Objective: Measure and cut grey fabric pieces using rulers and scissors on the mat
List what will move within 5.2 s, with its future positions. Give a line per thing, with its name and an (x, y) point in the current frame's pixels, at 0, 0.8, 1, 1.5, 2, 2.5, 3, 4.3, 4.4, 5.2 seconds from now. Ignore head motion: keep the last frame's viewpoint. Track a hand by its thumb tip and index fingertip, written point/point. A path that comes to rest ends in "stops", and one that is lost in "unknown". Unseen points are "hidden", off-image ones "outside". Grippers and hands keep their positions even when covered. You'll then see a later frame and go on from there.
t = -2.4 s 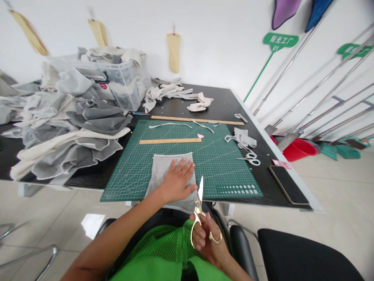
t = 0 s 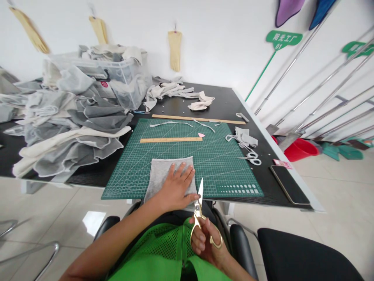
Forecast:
right hand: (205, 216)/(192, 223) (211, 217)/(192, 224) (209, 219)/(194, 227) (206, 221)/(193, 230) (210, 218)/(196, 228) (206, 209)/(192, 216) (205, 208)/(192, 216) (206, 219)/(193, 226) (205, 219)/(193, 226) (205, 206)/(192, 216)

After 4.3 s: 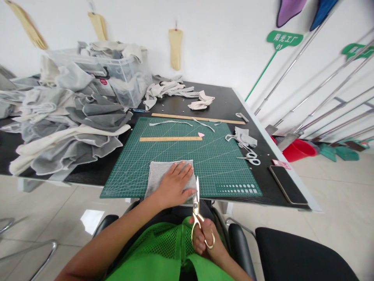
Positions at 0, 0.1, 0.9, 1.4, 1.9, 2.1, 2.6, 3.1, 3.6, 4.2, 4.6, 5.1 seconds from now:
grey fabric piece: (170, 184) (170, 184) (170, 184) (170, 184) (171, 188) (171, 188) (171, 188) (172, 188) (171, 188) (171, 187) (170, 192) (171, 191)
right hand: (205, 218)/(192, 225) (204, 218)/(192, 226) (205, 206)/(192, 215) (208, 203)/(191, 212) (205, 214)/(191, 222) stops

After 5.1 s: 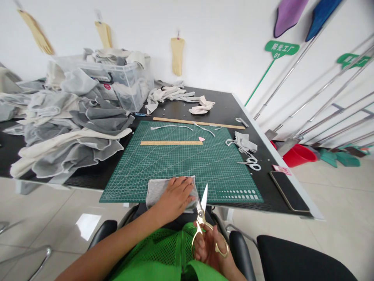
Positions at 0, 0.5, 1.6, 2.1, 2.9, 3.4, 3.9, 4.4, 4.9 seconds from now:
gold-handled scissors: (202, 219) (199, 213) (200, 210) (200, 211) (201, 212) (201, 206) stops
right hand: (213, 225)/(196, 225) (208, 215)/(194, 218) (213, 212)/(196, 217) (211, 214)/(198, 219) (209, 215)/(198, 221) (208, 207)/(198, 214) (209, 201)/(198, 210) (209, 204)/(198, 211) (206, 204)/(197, 211)

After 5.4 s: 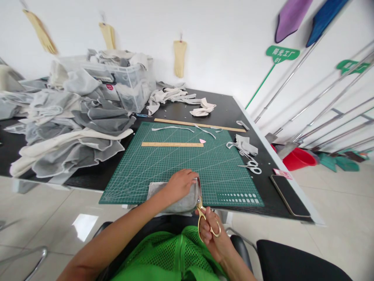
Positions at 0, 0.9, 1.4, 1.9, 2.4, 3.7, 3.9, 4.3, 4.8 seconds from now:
gold-handled scissors: (202, 208) (205, 210) (204, 210) (204, 209) (201, 208) (201, 212) (201, 211) (197, 204) (208, 186)
left hand: (195, 180)/(198, 179) (194, 183)/(200, 185) (196, 178)/(198, 179) (199, 177)/(196, 180) (196, 178)/(193, 181) (196, 190)/(189, 190) (196, 194)/(189, 195) (195, 194)/(191, 195) (189, 169)/(187, 173)
right hand: (207, 208)/(198, 214) (215, 212)/(201, 217) (218, 215)/(201, 217) (219, 218)/(200, 216) (210, 226)/(199, 215) (205, 226)/(197, 220) (207, 222)/(199, 217) (204, 215)/(198, 213) (204, 202)/(208, 192)

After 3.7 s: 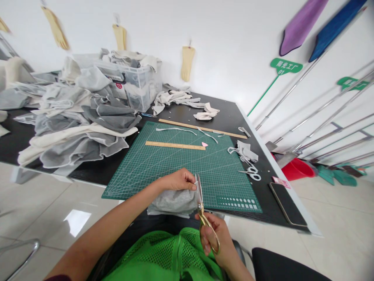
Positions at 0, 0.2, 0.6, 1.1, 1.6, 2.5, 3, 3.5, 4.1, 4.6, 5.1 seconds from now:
gold-handled scissors: (202, 212) (203, 211) (200, 204) (211, 188) (232, 157) (231, 154) (230, 148) stops
grey fabric piece: (174, 198) (173, 199) (172, 199) (175, 195) (178, 182) (177, 178) (180, 178) (191, 159) (181, 141) (174, 136) (178, 160)
grey fabric offcut: hidden hidden hidden hidden hidden hidden hidden (203, 150) (242, 143) stops
left hand: (197, 191)/(191, 191) (197, 195)/(190, 195) (197, 195)/(192, 196) (191, 171)/(189, 174) (184, 146)/(181, 149) (184, 142)/(179, 149) (186, 147)/(189, 149) (177, 133)/(177, 138) (173, 133)/(171, 137) (161, 120)/(161, 124) (168, 139)/(165, 138)
right hand: (205, 227)/(196, 221) (207, 223)/(199, 218) (204, 216)/(198, 213) (205, 203)/(208, 194) (230, 166)/(234, 165) (230, 154)/(229, 155) (188, 147)/(187, 154) (213, 138)/(213, 141) (241, 140)/(241, 145) (203, 144)/(201, 144) (203, 150)/(203, 145)

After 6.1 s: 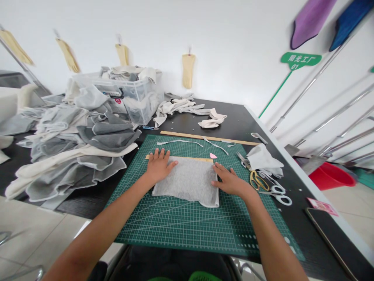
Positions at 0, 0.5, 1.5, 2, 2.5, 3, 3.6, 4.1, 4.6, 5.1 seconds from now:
grey fabric piece: (187, 180) (182, 180) (184, 177) (187, 175) (195, 187) (195, 187) (193, 183) (188, 178) stops
short wooden ruler: (179, 158) (179, 158) (172, 159) (171, 157) (186, 158) (206, 167) (196, 171) (198, 173) (197, 172) (198, 167)
left hand: (176, 162)/(170, 152) (173, 161)/(176, 158) (170, 161)/(168, 161) (172, 163)/(165, 160) (183, 165)/(181, 161) (195, 192)/(202, 176) (205, 193)/(202, 170) (174, 161)/(175, 152) (168, 168)/(168, 157) (164, 169)/(168, 155)
right hand: (213, 181)/(212, 167) (190, 187)/(188, 176) (192, 189)/(189, 186) (179, 197)/(178, 182) (199, 174)/(201, 172) (204, 169)/(206, 167) (198, 174)/(197, 172) (198, 176)/(199, 172) (200, 177)/(201, 174) (203, 177)/(202, 165)

